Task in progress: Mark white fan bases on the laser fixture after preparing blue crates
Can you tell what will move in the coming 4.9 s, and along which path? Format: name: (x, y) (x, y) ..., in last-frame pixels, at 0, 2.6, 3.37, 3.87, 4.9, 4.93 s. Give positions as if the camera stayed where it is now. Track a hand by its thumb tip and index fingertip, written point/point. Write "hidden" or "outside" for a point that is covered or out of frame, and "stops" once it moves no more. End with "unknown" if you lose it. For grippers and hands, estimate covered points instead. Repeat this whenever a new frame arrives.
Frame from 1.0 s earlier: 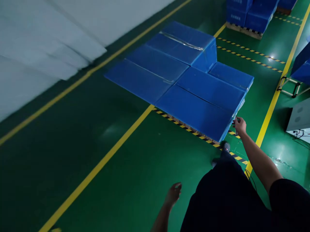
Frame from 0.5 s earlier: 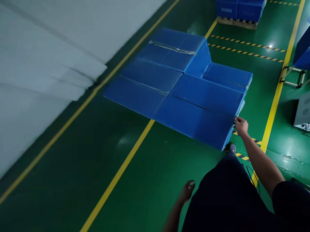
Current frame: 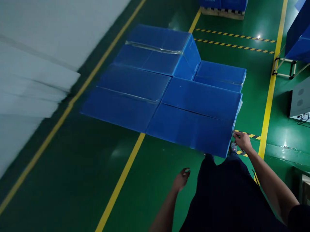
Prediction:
blue plastic crate: (196, 116) (184, 129) (161, 126) (166, 128) (201, 128) (202, 128)
metal tweezers: (186, 171) hidden (136, 124) (128, 140) (219, 121) (220, 121)
left hand: (190, 171)/(191, 171) (138, 131)/(145, 134) (133, 122)/(139, 127) (131, 140)/(126, 144) (217, 123)/(218, 123) (218, 123)/(219, 122)
right hand: (234, 134)/(231, 134) (222, 122)/(231, 119) (159, 131)/(166, 126) (192, 135)/(203, 129) (242, 117)/(244, 120) (242, 117)/(245, 120)

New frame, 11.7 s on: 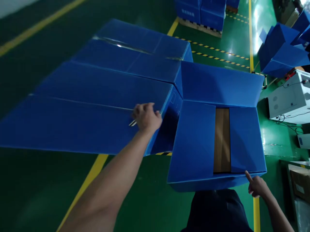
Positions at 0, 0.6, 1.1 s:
blue plastic crate: (218, 132) (225, 150) (243, 152)
metal tweezers: (134, 122) (143, 118) (143, 118)
left hand: (161, 112)/(159, 107) (224, 162)/(221, 162) (222, 168)/(216, 160)
right hand: (244, 173)/(249, 176) (244, 151)/(242, 143) unknown

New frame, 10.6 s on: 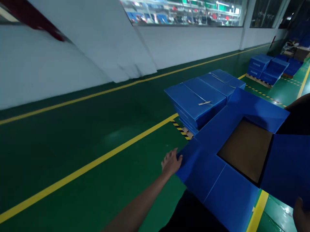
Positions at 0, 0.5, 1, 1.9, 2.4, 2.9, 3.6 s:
blue plastic crate: (245, 158) (202, 150) (202, 133) (234, 112) (224, 108) (221, 116) (209, 104)
left hand: (183, 153)/(178, 148) (166, 156)/(164, 161) (155, 137)/(162, 141) (199, 110)/(201, 115) (198, 114)/(200, 113) unknown
right hand: (296, 197)/outside (243, 170)/(251, 162) (279, 198)/(292, 193) (260, 145)/(262, 147) (264, 134)/(264, 138) (222, 137)/(230, 139) (214, 132)/(224, 134)

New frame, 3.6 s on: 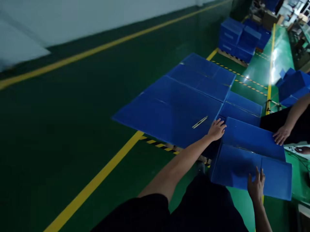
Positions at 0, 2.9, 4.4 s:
blue plastic crate: (251, 158) (181, 221) (181, 221)

